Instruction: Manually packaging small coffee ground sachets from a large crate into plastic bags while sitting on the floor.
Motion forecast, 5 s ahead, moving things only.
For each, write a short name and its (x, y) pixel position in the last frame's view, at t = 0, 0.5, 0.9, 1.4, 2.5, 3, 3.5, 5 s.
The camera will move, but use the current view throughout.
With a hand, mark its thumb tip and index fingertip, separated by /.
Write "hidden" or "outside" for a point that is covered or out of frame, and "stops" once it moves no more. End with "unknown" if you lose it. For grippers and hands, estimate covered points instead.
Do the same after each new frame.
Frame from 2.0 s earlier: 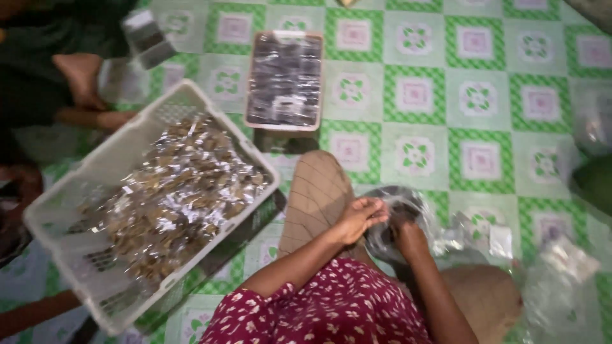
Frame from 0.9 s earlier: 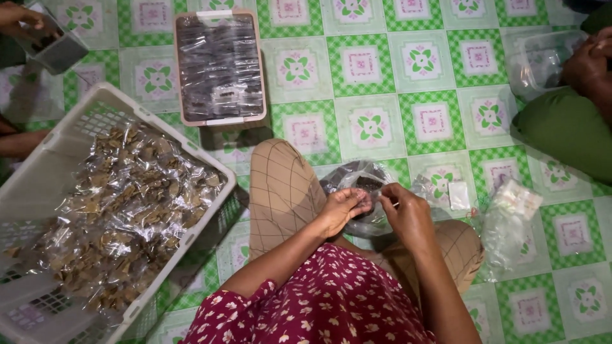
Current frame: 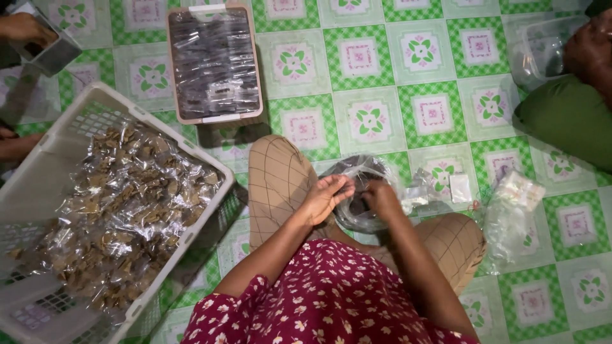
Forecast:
small clear plastic sachet: (344, 188) (348, 190) (359, 195) (360, 196) (362, 184) (381, 183) (402, 182) (404, 179)
left hand: (342, 177)/(346, 178) (347, 181)/(349, 181) (356, 185)/(358, 185) (358, 186)/(361, 186) (358, 175)/(361, 174) (374, 171)/(377, 168) (380, 176)/(391, 161) (391, 175)/(395, 168)
right hand: (363, 196)/(364, 191) (363, 205)/(366, 200) (387, 200)/(387, 191) (382, 198)/(383, 192) (369, 200)/(372, 193) (383, 194)/(399, 174) (413, 182)/(417, 178) (421, 186)/(422, 176)

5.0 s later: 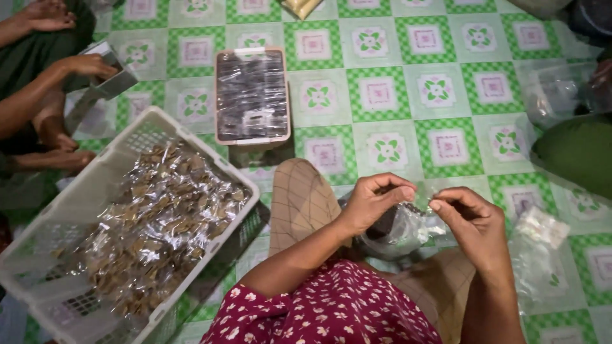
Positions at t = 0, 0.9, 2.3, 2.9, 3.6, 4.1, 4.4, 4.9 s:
small clear plastic sachet: (421, 199) (448, 197) (494, 193) (514, 206) (493, 221) (483, 227) (479, 221) (471, 216)
left hand: (408, 194)/(412, 189) (434, 198)/(441, 182) (479, 187)/(501, 166) (515, 203)/(509, 201) (488, 210)/(481, 213) (473, 225)/(478, 217) (467, 227)/(475, 206) (461, 210)/(457, 213)
right hand: (437, 207)/(438, 197) (464, 198)/(465, 195) (513, 200)/(534, 187) (531, 208)/(548, 197) (516, 218)/(527, 193) (508, 222)/(519, 198) (496, 220)/(509, 201) (487, 223)/(496, 208)

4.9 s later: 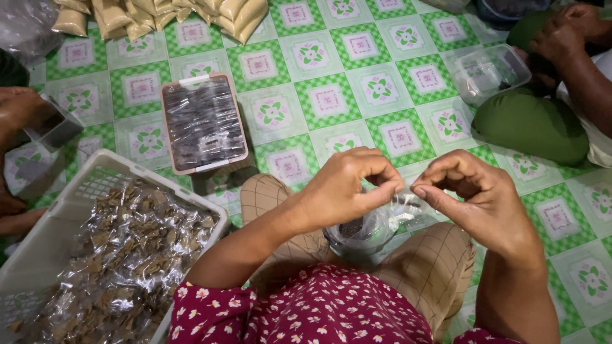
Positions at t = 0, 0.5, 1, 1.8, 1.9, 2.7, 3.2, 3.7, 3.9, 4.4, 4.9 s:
small clear plastic sachet: (405, 193) (395, 181) (390, 184) (386, 180) (385, 180) (387, 200) (389, 199) (393, 191) (369, 192) (201, 139) (198, 150)
left hand: (395, 189)/(392, 191) (386, 182)/(377, 186) (383, 183)/(376, 191) (378, 179)/(373, 181) (377, 179)/(373, 182) (384, 191)/(379, 193) (374, 192)/(374, 192) (379, 186)/(381, 173) (364, 201)/(358, 199) (206, 146)/(210, 143) (209, 161)/(210, 151)
right hand: (422, 197)/(425, 181) (402, 184)/(401, 167) (401, 185)/(399, 178) (397, 177)/(403, 162) (393, 179)/(401, 167) (397, 194)/(392, 206) (408, 210)/(403, 214) (408, 188)/(413, 185) (378, 194)/(381, 191) (385, 218)/(385, 212) (395, 225)/(396, 218)

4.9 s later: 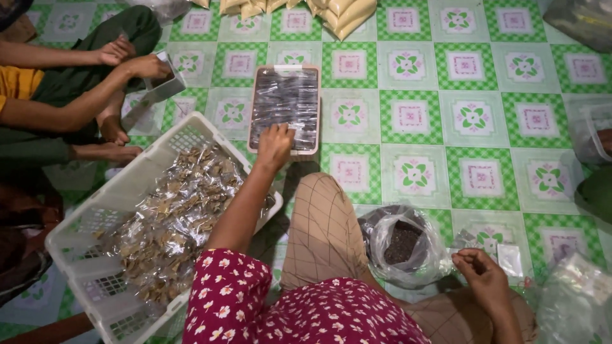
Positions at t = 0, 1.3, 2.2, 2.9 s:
small clear plastic sachet: hidden (464, 239) (470, 251) (474, 257)
left hand: (287, 141)/(290, 133) (288, 138)/(287, 125) (464, 264)/(466, 238) (470, 256)/(472, 254)
right hand: (456, 262)/(459, 255) (449, 250)/(459, 249) (486, 258)/(486, 261) (488, 261)/(485, 249)

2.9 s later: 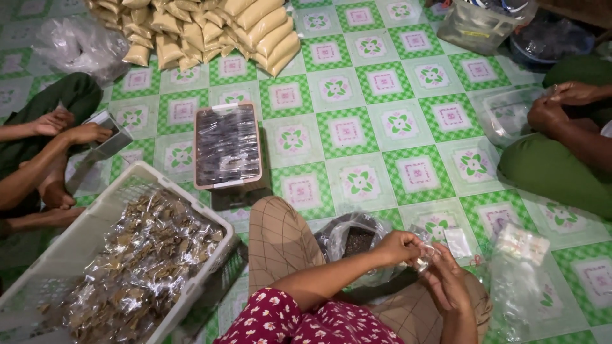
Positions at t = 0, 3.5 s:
small clear plastic sachet: (425, 255) (333, 211)
left hand: (420, 254)/(421, 252) (335, 207)/(337, 209)
right hand: (437, 255)/(433, 245) (460, 330)/(447, 320)

